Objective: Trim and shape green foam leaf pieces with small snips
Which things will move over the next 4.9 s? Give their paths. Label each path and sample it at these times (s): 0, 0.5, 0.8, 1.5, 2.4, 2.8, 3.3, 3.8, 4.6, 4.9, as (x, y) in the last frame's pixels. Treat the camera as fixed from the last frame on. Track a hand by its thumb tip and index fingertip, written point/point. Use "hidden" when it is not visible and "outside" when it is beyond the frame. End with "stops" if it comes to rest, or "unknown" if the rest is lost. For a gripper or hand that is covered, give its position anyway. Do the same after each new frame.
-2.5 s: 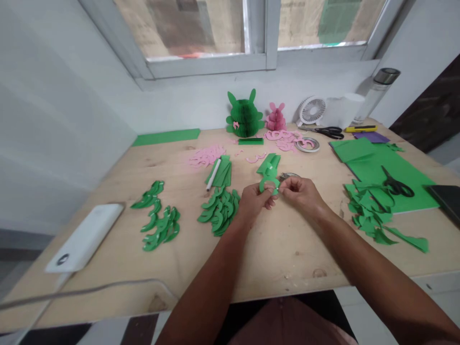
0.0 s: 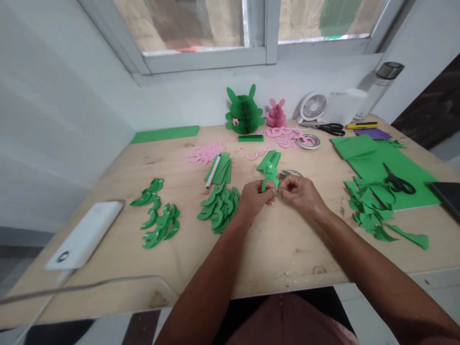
green wavy foam cutout: (270, 179) (269, 179) (268, 179) (277, 178) (277, 180) (276, 180) (275, 182) (284, 190) (286, 195) (290, 193)
left hand: (278, 191)/(276, 192) (276, 191)/(275, 191) (275, 189)/(273, 189) (279, 184)/(277, 184) (277, 185)/(274, 187) (272, 179)/(272, 186) (273, 180)/(272, 186) (282, 190)/(279, 197) (282, 188)/(282, 198) (288, 199)/(283, 204)
right hand: (282, 192)/(282, 193) (282, 190)/(281, 192) (283, 184)/(284, 187) (280, 185)/(285, 190) (278, 192)/(286, 195) (278, 192)/(288, 195) (274, 192)/(283, 196) (282, 180)/(285, 184) (284, 177)/(285, 184) (288, 174)/(288, 181)

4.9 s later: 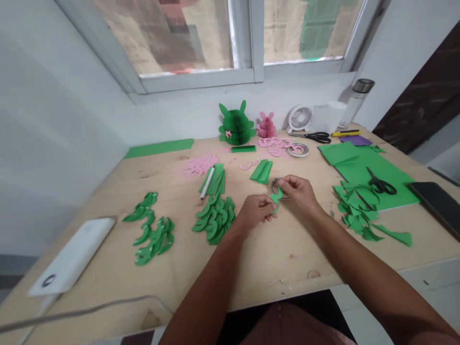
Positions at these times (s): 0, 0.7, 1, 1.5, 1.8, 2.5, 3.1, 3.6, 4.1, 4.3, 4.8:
green wavy foam cutout: (275, 199) (279, 200) (269, 200) (268, 208) (264, 215) stops
small blue-handled snips: (277, 182) (277, 182) (277, 182) (285, 186) (291, 177) (297, 168) (292, 168) (290, 174) (288, 178) (294, 171) (279, 182)
thin roll of double-sided tape: (281, 190) (281, 190) (281, 190) (281, 190) (281, 190) (282, 187) (277, 180) (275, 183) (273, 184) (272, 183) (268, 188)
left hand: (279, 205)/(275, 211) (276, 206)/(274, 208) (266, 204)/(267, 203) (262, 208)/(257, 200) (266, 199)/(269, 196) (284, 199)/(292, 198) (279, 188)/(280, 179) (279, 187)/(281, 183) (276, 185)/(276, 185) (276, 184)/(275, 185) (270, 179)/(268, 181)
right hand: (278, 181)/(279, 188) (279, 181)/(279, 188) (288, 178)/(286, 182) (285, 190)/(285, 186) (288, 180)/(288, 175) (295, 170)/(294, 169) (287, 176)/(286, 173) (283, 181)/(286, 182) (284, 181)/(282, 177) (288, 174)/(287, 171) (278, 184)/(279, 191)

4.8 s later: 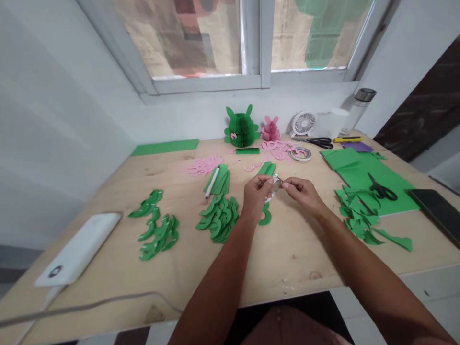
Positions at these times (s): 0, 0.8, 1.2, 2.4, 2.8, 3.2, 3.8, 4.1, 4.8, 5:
small blue-handled snips: (285, 182) (285, 185) (285, 185) (291, 173) (306, 163) (311, 162) (284, 188) (276, 194) (276, 196) (279, 192)
thin roll of double-sided tape: (272, 189) (272, 191) (272, 191) (275, 190) (292, 184) (294, 179) stops
small white piece of tape: hidden hidden hidden (286, 165) (304, 154) (308, 152) (272, 177) (265, 185) (265, 187) (263, 184)
left hand: (275, 180)/(272, 183) (276, 183)/(273, 185) (276, 183)/(272, 185) (279, 182)/(276, 183) (294, 188)/(299, 185) (305, 188)/(311, 184) (262, 180)/(262, 179) (264, 185)/(264, 186) (266, 187)/(264, 188) (262, 183)/(261, 184)
right hand: (282, 185)/(282, 193) (281, 188)/(280, 195) (281, 188)/(282, 197) (291, 176)/(288, 184) (306, 168)/(299, 172) (310, 166)/(303, 170) (278, 190)/(280, 188) (273, 198)/(273, 192) (273, 199)/(273, 193) (275, 195)/(274, 192)

